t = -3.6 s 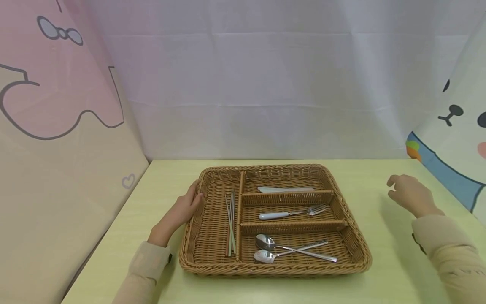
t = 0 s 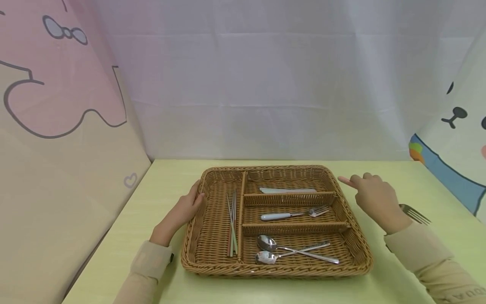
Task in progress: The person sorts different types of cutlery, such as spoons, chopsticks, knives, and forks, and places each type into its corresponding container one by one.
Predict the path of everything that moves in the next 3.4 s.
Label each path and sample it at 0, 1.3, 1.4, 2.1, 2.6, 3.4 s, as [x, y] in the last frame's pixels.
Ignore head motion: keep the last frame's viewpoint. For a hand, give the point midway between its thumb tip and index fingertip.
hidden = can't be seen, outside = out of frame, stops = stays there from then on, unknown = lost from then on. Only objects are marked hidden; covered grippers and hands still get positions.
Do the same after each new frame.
pink-handled fork: [382, 200] [315, 200] [314, 201] [300, 210] [298, 216] [297, 217]
right hand: [357, 188] [292, 201] [290, 202] [281, 214] [281, 218] [279, 219]

